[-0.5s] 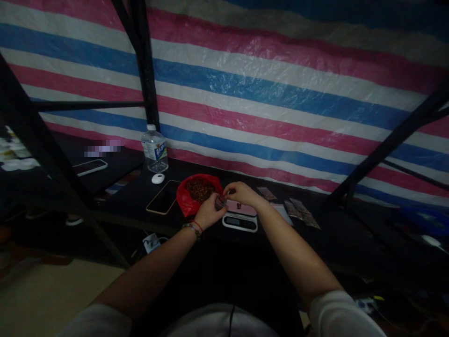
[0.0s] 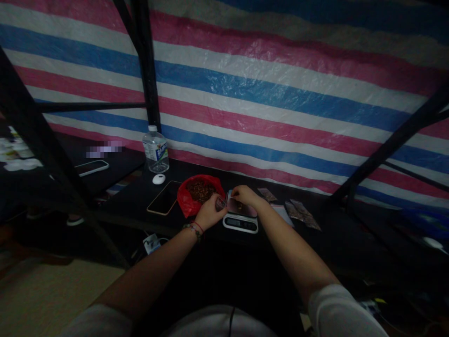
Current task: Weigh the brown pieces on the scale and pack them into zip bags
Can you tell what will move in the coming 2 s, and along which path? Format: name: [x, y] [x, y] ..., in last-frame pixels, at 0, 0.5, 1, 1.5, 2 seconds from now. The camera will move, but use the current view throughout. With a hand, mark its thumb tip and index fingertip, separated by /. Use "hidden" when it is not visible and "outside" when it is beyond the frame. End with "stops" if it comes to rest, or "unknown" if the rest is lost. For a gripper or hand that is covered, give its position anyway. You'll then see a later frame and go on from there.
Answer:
small bunch of brown pieces: [239, 206] [239, 205] [240, 201] [231, 198] hidden
right hand: [236, 198]/[231, 197] [241, 208]/[237, 203] [243, 205]/[237, 204] [231, 202]/[227, 199] [227, 207]/[223, 207]

